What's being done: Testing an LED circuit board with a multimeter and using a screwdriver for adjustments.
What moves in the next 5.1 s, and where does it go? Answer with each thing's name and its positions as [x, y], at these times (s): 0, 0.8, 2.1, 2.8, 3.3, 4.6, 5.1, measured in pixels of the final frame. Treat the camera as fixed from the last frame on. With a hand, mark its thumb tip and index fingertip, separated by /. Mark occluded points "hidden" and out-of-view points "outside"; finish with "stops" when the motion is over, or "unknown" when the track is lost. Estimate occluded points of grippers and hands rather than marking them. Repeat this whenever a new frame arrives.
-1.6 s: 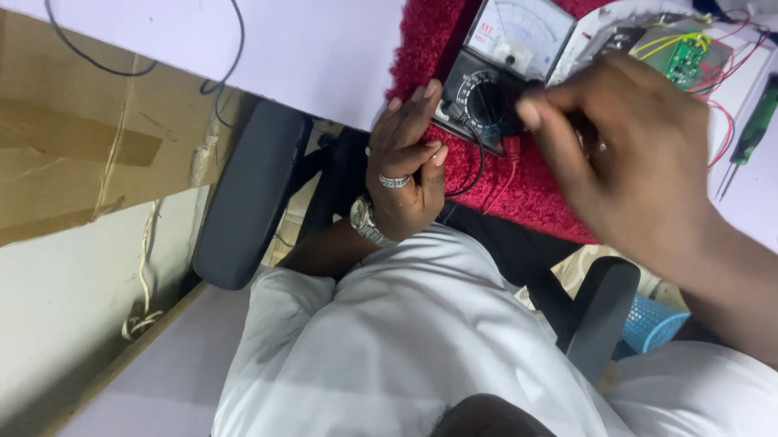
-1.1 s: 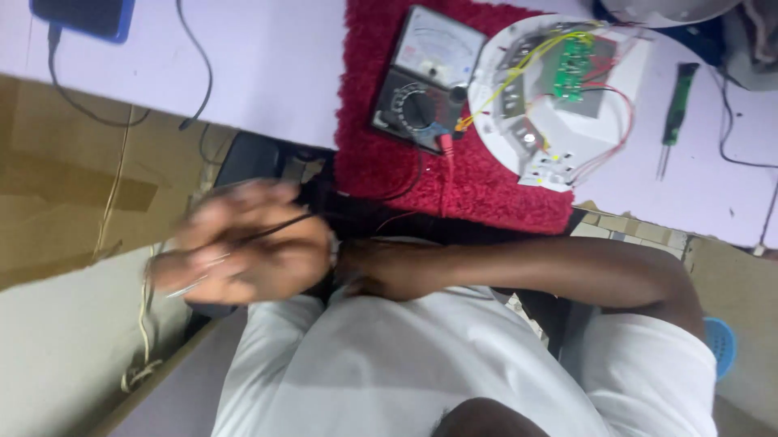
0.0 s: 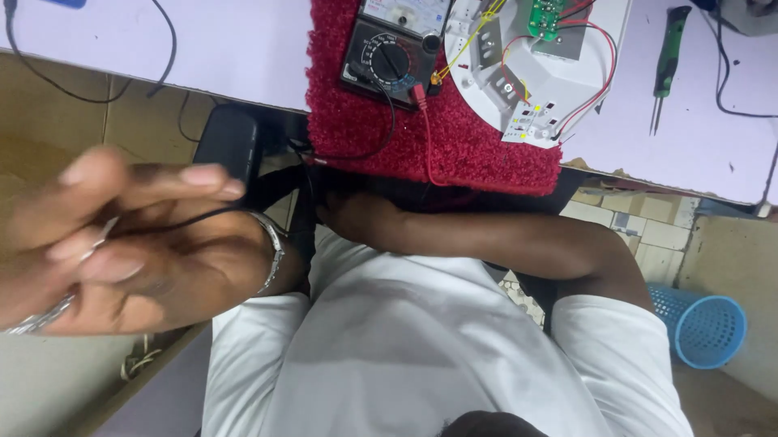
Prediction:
black multimeter test lead: [182, 223] [504, 161] [511, 160] [513, 168] [514, 180] [529, 141] [518, 140]
red multimeter test lead: [429, 170] [535, 246] [499, 240] [500, 239] [502, 238] [530, 174] [541, 161]
left hand: [95, 266]/[83, 238] [506, 172]/[505, 169] [504, 175]/[511, 164] [503, 187]/[515, 171] [507, 192]/[512, 178] [530, 151]/[534, 149] [521, 152]/[523, 146]
right hand: [330, 217]/[321, 208] [588, 183]/[568, 173] [532, 178]/[528, 180] [534, 183]/[523, 184] [535, 187]/[517, 206] [571, 150]/[614, 145] [564, 161]/[570, 149]

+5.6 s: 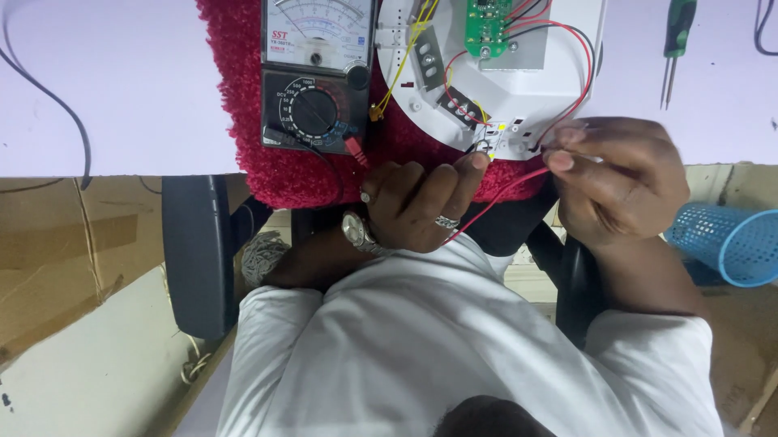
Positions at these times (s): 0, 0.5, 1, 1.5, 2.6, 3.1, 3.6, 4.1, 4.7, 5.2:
black multimeter test lead: [474, 148] [474, 148] [471, 149] [471, 149] [469, 146] [470, 145] [493, 223] [486, 247] [502, 198] [500, 204]
red multimeter test lead: [517, 182] [503, 174] [497, 167] [494, 166] [493, 162] [490, 165] [503, 258] [492, 252] [468, 170] [475, 141]
left hand: [486, 155]/[479, 158] [481, 155]/[477, 160] [480, 155]/[476, 160] [482, 157]/[478, 159] [485, 149]/[474, 157] [486, 153]/[475, 156] [497, 238]/[499, 221] [483, 265]/[499, 239] [455, 191]/[469, 177] [471, 173]/[473, 156]
right hand: [564, 156]/[559, 160] [530, 156]/[533, 164] [519, 153]/[520, 156] [515, 152]/[516, 155] [516, 151]/[514, 146] [514, 149]/[513, 155] [515, 235]/[525, 235] [510, 223]/[501, 224] [520, 214]/[500, 193] [536, 210]/[522, 194]

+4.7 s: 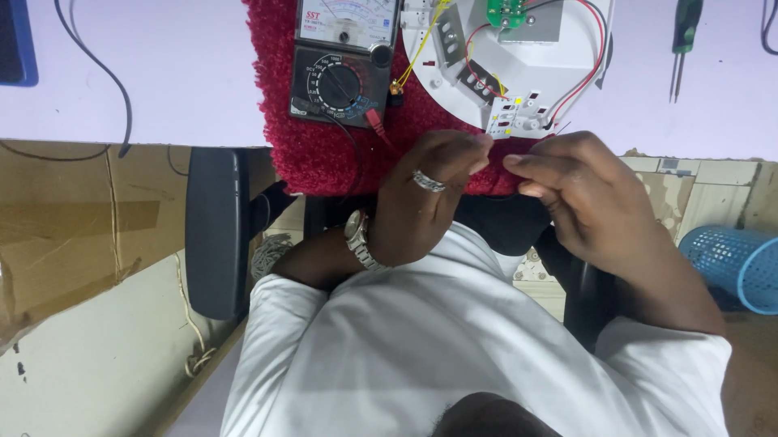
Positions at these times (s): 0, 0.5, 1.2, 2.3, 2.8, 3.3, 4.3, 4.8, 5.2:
black multimeter test lead: [517, 170] [514, 178] [498, 159] [510, 123] [511, 122] [511, 120] [514, 114] [513, 114] [528, 153]
red multimeter test lead: [484, 143] [491, 121] [487, 127] [496, 126] [498, 122] stops
left hand: [471, 166]/[485, 148] [486, 154]/[489, 132] [486, 145]/[482, 148] [492, 149]/[495, 134] [484, 158]/[498, 132] [484, 156]/[498, 131] [490, 142]/[499, 124] [492, 137]/[499, 123] [497, 129]/[495, 122]
right hand: [534, 185]/[514, 165] [549, 183]/[535, 168] [528, 133]/[527, 134] [524, 123]/[524, 116] [522, 123]/[526, 116] [524, 125]/[525, 114] [524, 121]/[525, 110] [524, 120]/[525, 111] [565, 131]/[568, 125]

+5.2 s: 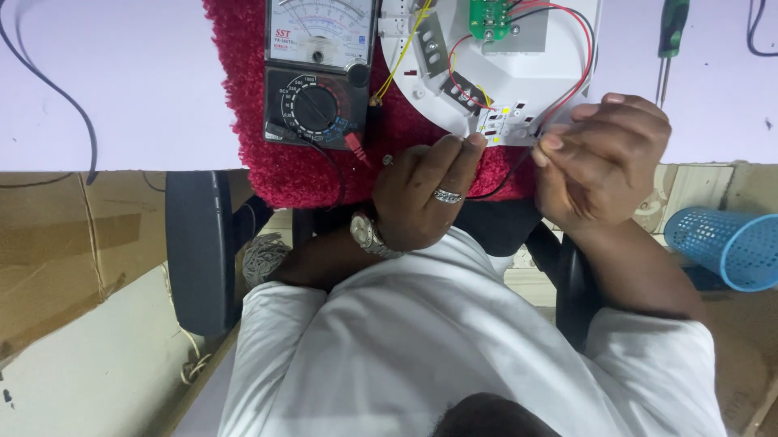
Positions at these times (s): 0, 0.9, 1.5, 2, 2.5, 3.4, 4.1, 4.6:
black multimeter test lead: [511, 172] [519, 145] [543, 137] [564, 129] [559, 138] [549, 153] [544, 178] [518, 172]
red multimeter test lead: [479, 134] [478, 126] [479, 128] [476, 131] [471, 156] [466, 154] [471, 157] [479, 152]
white LED lamp housing with circuit boards: [489, 52] [489, 52] [500, 59] [510, 65] [497, 84] stops
left hand: [480, 144]/[476, 139] [478, 138]/[474, 134] [471, 140]/[471, 139] [466, 145]/[468, 142] [459, 168]/[460, 163] [450, 163]/[457, 161] [458, 163]/[461, 164] [468, 163]/[471, 155]
right hand: [548, 150]/[551, 144] [568, 74]/[569, 72] unknown

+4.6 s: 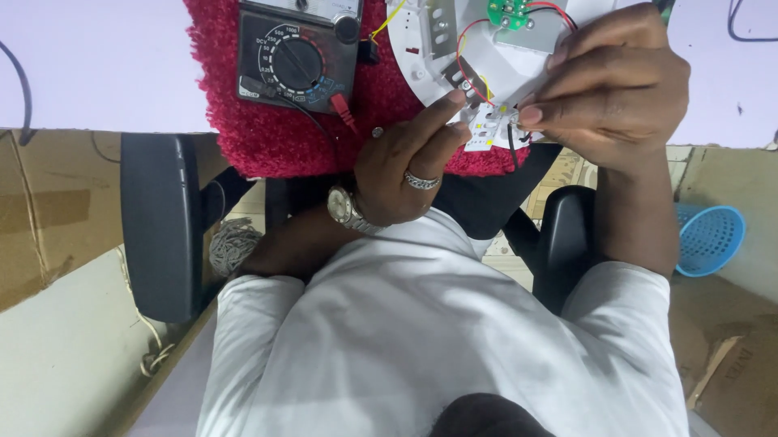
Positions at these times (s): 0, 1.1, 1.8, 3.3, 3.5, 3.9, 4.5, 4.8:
right hand: [550, 123]/[526, 116] [537, 126]/[521, 117] [532, 124]/[522, 117] [524, 120]/[512, 117] stops

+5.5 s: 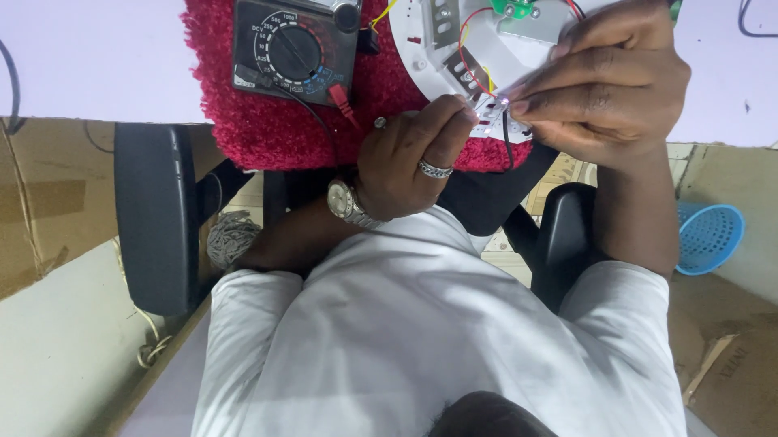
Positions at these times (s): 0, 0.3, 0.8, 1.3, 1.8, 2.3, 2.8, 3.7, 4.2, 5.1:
black multimeter test lead: [507, 137] [507, 138] [508, 131] [513, 125] [520, 126] stops
red multimeter test lead: [474, 109] [473, 109] [472, 101] [478, 92] [475, 95] stops
left hand: [466, 119]/[470, 114] [462, 124]/[469, 115] [471, 113]/[471, 105] [475, 110]/[476, 98] [468, 115]/[473, 104] [463, 120]/[469, 107] [470, 105]/[476, 96] [460, 116]/[470, 107] [458, 116]/[468, 104] [467, 106]/[474, 97]
right hand: [529, 115]/[514, 111] [525, 117]/[513, 114] [530, 107]/[519, 101] [533, 99]/[525, 93] [539, 103]/[529, 97] [542, 113]/[524, 99] [523, 100]/[517, 107] [537, 109]/[525, 96] [537, 108]/[525, 96] [522, 94]/[520, 104]

